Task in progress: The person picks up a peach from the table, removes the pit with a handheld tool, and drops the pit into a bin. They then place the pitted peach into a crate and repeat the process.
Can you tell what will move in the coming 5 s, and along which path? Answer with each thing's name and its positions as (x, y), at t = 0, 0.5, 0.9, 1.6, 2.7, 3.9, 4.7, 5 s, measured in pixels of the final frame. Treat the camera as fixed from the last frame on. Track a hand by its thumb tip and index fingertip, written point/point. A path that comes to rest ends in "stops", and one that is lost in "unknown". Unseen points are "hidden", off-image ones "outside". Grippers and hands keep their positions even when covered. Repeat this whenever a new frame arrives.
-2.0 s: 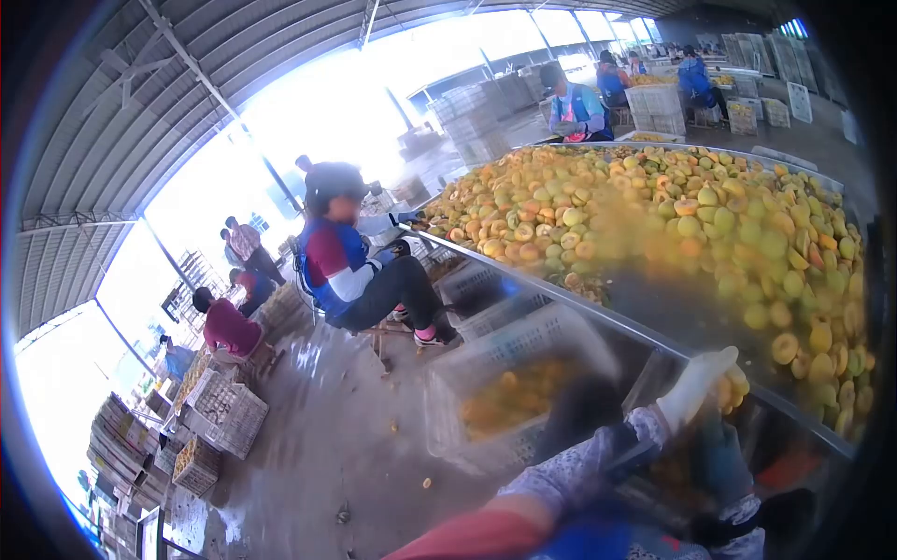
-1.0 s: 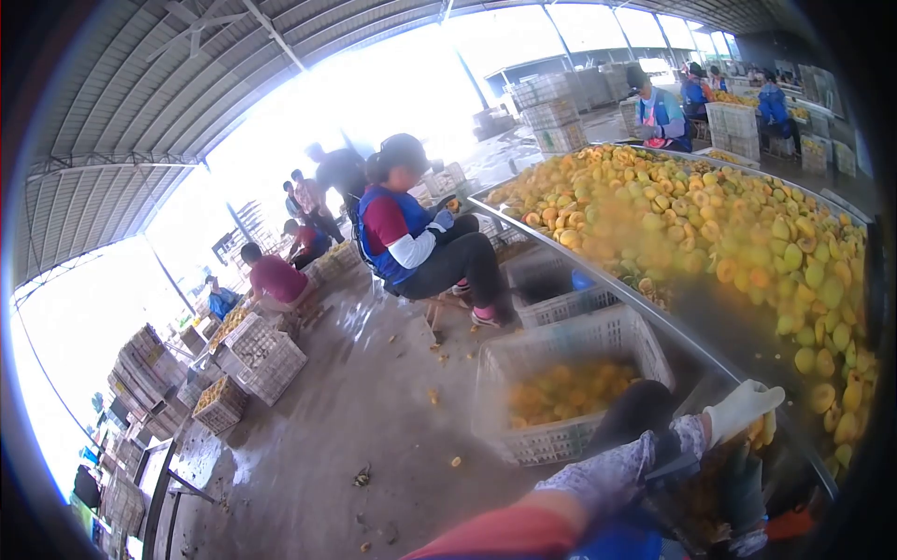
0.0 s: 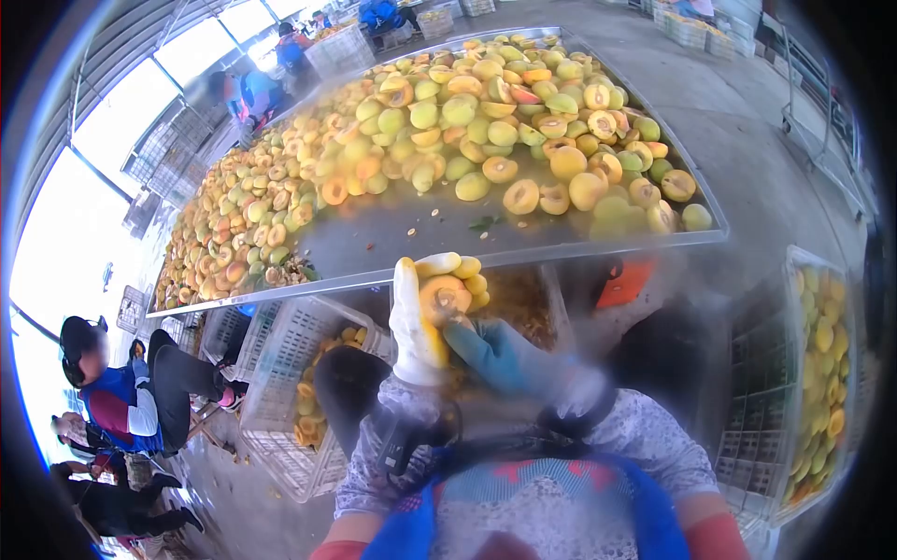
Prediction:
metal pitting tool: (455, 316) (456, 320) (463, 323) (475, 323) (458, 320) hidden (533, 246) (491, 277)
yellow peach half: (444, 298) (449, 302) (451, 308) (468, 306) (459, 308) hidden hidden hidden
yellow peach half: (521, 196) (521, 196) (521, 196) (521, 196) (521, 196) (521, 196) (494, 249) (472, 263)
left hand: (404, 265)/(450, 258) (408, 262)/(464, 267) (437, 265)/(468, 251) (453, 253)/(478, 251) (440, 262)/(483, 256) (511, 183)/(490, 174) (470, 222)/(494, 205) (433, 227)/(476, 216)
right hand: (450, 328)/(450, 358) (451, 335)/(446, 352) (463, 335)/(463, 342) (471, 336)/(480, 336) (468, 338)/(469, 385) (526, 301)/(539, 297) (517, 250)/(511, 246) (494, 292)/(503, 283)

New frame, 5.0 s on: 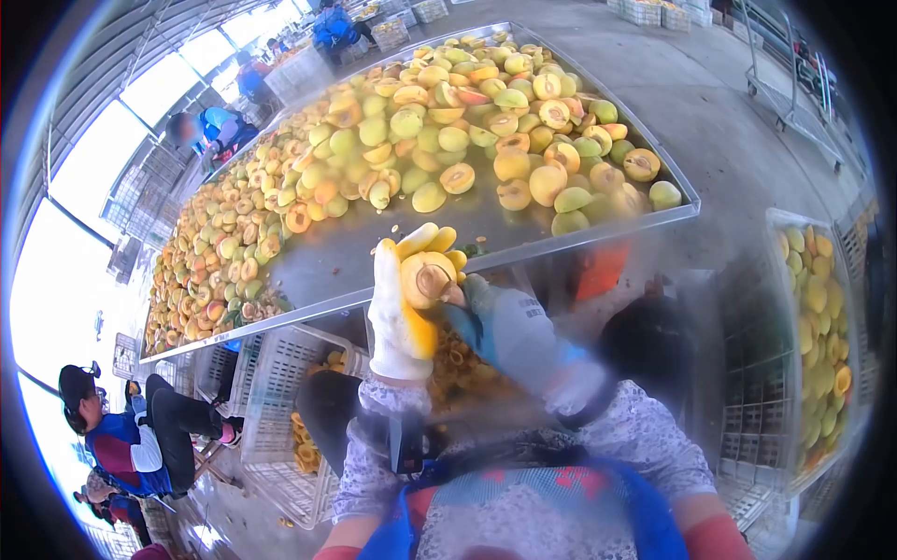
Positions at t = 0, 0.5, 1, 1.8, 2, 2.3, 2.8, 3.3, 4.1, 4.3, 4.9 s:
metal pitting tool: (447, 290) (442, 307) (443, 320) (436, 330) (434, 333) (445, 342) (431, 342) (453, 313) (455, 270) (449, 278) (446, 299)
yellow peach half: (426, 279) (428, 291) (436, 305) (428, 313) (433, 314) (439, 321) (429, 315) (249, 294) hidden hidden hidden
yellow-green peach half: (429, 197) (429, 197) (429, 197) (429, 197) (429, 197) (429, 197) (429, 197) (429, 197) (425, 255) (427, 266) (436, 280)
left hand: (378, 249)/(424, 230) (392, 264)/(423, 249) (401, 253)/(452, 266) (392, 263)/(438, 287) (397, 267)/(436, 287) (421, 270)/(446, 304) (388, 265)/(418, 280) (267, 282)/(258, 278) (386, 227)/(429, 219) (382, 236)/(430, 225) (400, 239)/(439, 240)
right hand: (451, 305)/(461, 295) (439, 322)/(446, 317) (439, 333)/(438, 332) (436, 352)/(432, 378) (433, 348)/(438, 378) (438, 355)/(443, 380) (438, 368)/(442, 372) (454, 321)/(468, 318) (452, 292)/(458, 282) (445, 300)/(447, 285) (442, 322)/(446, 317)

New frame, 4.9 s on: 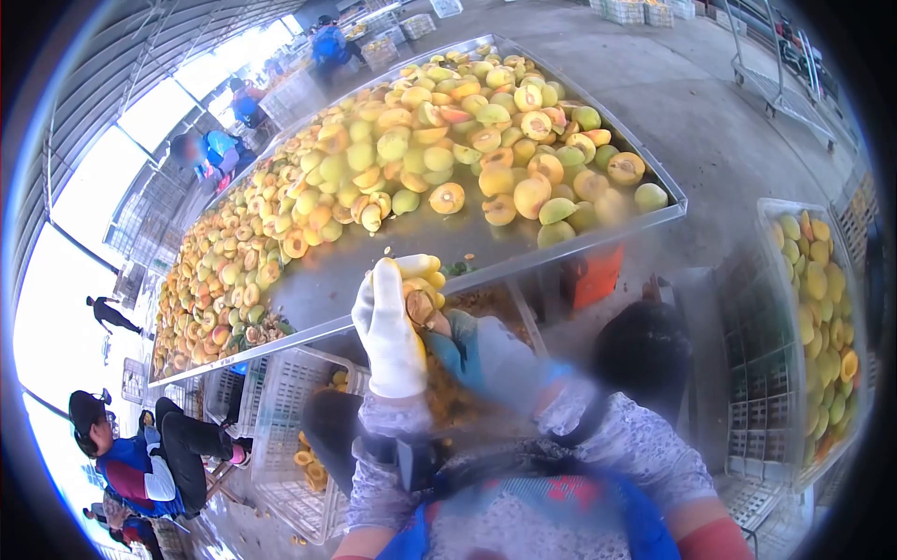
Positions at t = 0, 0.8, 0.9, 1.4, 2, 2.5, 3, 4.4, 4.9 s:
metal pitting tool: (432, 318) (422, 333) (425, 343) (416, 341) hidden hidden (469, 267) (423, 334) (423, 341)
yellow-green peach half: (419, 301) (407, 317) (414, 322) (414, 323) (243, 360) hidden hidden hidden hidden
yellow peach half: (446, 197) (446, 197) (446, 197) (446, 197) (446, 197) (450, 195) (446, 255) (406, 320) (409, 326)
left hand: (380, 264)/(420, 263) (377, 284)/(406, 273) (381, 280)/(420, 291) (379, 277)/(418, 296) (251, 353)/(254, 346) (450, 190)/(420, 177) (431, 250)/(433, 227) (373, 277)/(406, 285) (376, 281)/(410, 292)
right hand: (428, 341)/(434, 335) (419, 349)/(411, 363) (423, 356)/(424, 362) (414, 362)/(433, 397) (459, 344)/(473, 339) (480, 327)/(497, 329) (464, 280)/(474, 282) (421, 350)/(436, 352) (420, 357)/(424, 354)

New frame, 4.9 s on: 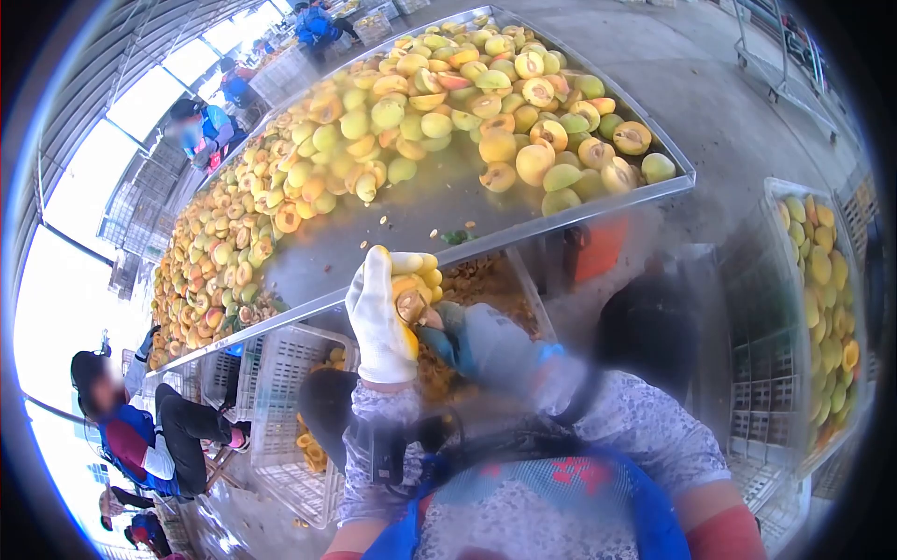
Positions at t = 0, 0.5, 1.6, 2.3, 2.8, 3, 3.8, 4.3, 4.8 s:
metal pitting tool: (423, 314) (422, 319) (413, 332) hidden hidden hidden (428, 287) (424, 307) (423, 316)
yellow peach half: (409, 297) (410, 301) (408, 318) (255, 349) hidden hidden hidden hidden hidden
yellow peach half: (498, 176) (498, 176) (498, 176) (498, 176) (498, 176) (497, 172) (410, 275) (409, 292) (409, 301)
left hand: (372, 249)/(410, 260) (367, 263)/(407, 266) (383, 268)/(409, 296) (221, 325)/(243, 310) (496, 169)/(461, 156) (509, 183)/(494, 163) (363, 249)/(411, 234) (371, 258)/(413, 258) (370, 268)/(409, 265)
right hand: (421, 331)/(425, 327) (415, 330)/(408, 347) (416, 353)/(426, 383) (458, 340)/(473, 336) (481, 332)/(494, 326) (507, 308)/(518, 305) (432, 304)/(444, 292) (420, 319)/(423, 315) (417, 329)/(418, 325)

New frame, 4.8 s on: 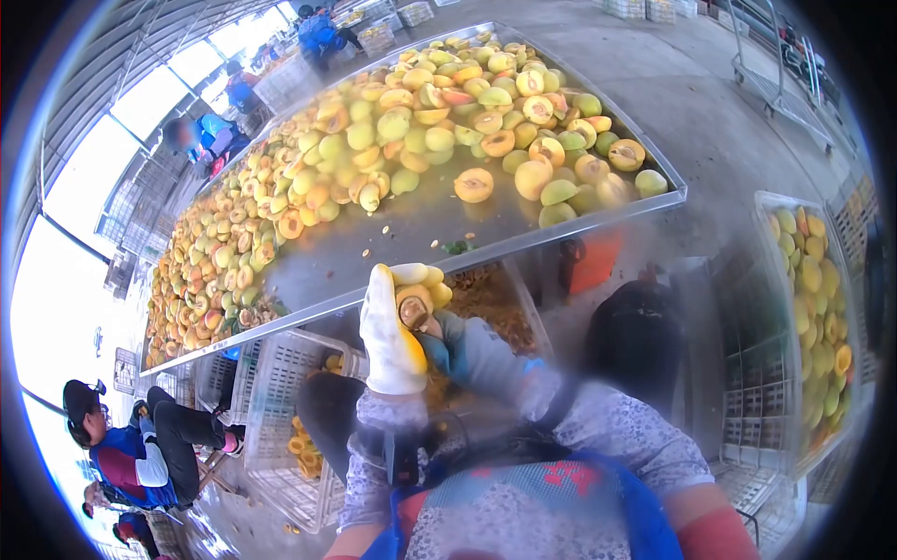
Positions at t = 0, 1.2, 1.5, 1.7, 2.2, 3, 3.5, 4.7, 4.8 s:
metal pitting tool: (425, 321) (421, 338) (426, 335) (431, 334) (436, 337) (419, 334) (453, 339) (473, 246) (462, 251)
yellow peach half: (412, 305) (414, 318) (417, 316) (421, 315) (429, 319) (425, 324) (295, 343) hidden hidden
yellow peach half: (474, 185) (474, 185) (474, 185) (474, 185) (474, 185) (474, 185) (474, 185) (450, 243) (441, 251)
left hand: (377, 273)/(413, 272) (393, 278)/(432, 300) (386, 276)/(431, 290) (390, 276)/(434, 288) (393, 277)/(437, 293) (391, 281)/(425, 308) (264, 318)/(282, 298) (414, 215)/(452, 203) (389, 223)/(436, 208)
right hand: (419, 333)/(419, 330) (411, 352)/(410, 368) (415, 348)/(418, 366) (424, 343)/(423, 358) (430, 347)/(425, 358) (425, 346)/(438, 393) (453, 347)/(467, 342) (460, 266)/(453, 269) (454, 271)/(450, 273)

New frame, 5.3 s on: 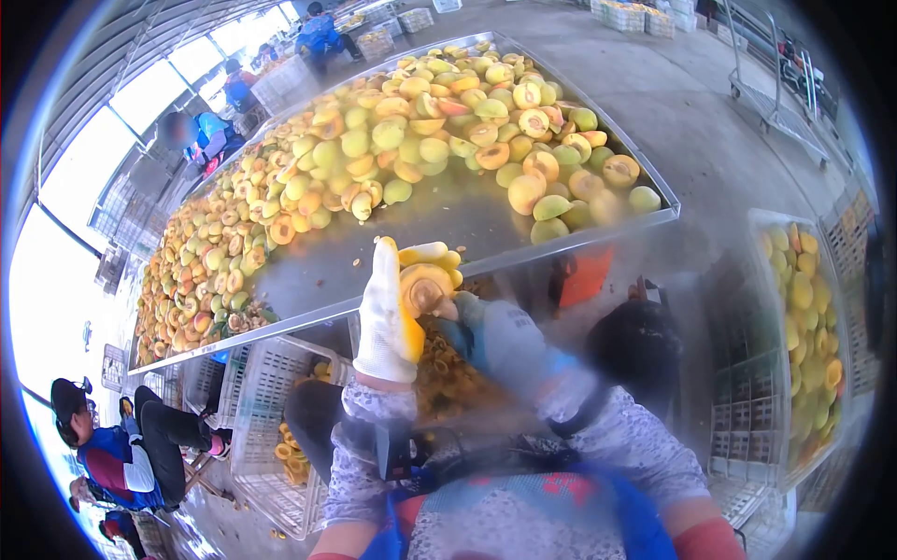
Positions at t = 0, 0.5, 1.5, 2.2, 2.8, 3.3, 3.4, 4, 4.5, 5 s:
metal pitting tool: (439, 304) (438, 319) (419, 340) (418, 350) (407, 341) (435, 325) (451, 324) (504, 273) (441, 301) (437, 321)
yellow peach half: (425, 288) (431, 300) (421, 321) (410, 321) (407, 321) (214, 325) hidden hidden hidden hidden
yellow peach half: (526, 193) (526, 193) (526, 193) (526, 193) (526, 193) (526, 193) (526, 193) (459, 214) (424, 287) (427, 304)
left hand: (381, 240)/(434, 249) (391, 248)/(439, 264) (379, 273)/(425, 288) (367, 272)/(407, 282) (361, 272)/(407, 283) (237, 311)/(227, 301) (327, 240)/(323, 229) (428, 184)/(464, 180) (431, 263)/(439, 246) (404, 256)/(442, 276)
right hand: (442, 320)/(453, 315) (433, 330)/(431, 331) (420, 353)/(431, 396) (408, 365)/(413, 380) (409, 359)/(432, 403) (437, 335)/(451, 332) (450, 330)/(464, 329) (503, 287)/(510, 284) (444, 312)/(462, 313) (432, 331)/(441, 326)

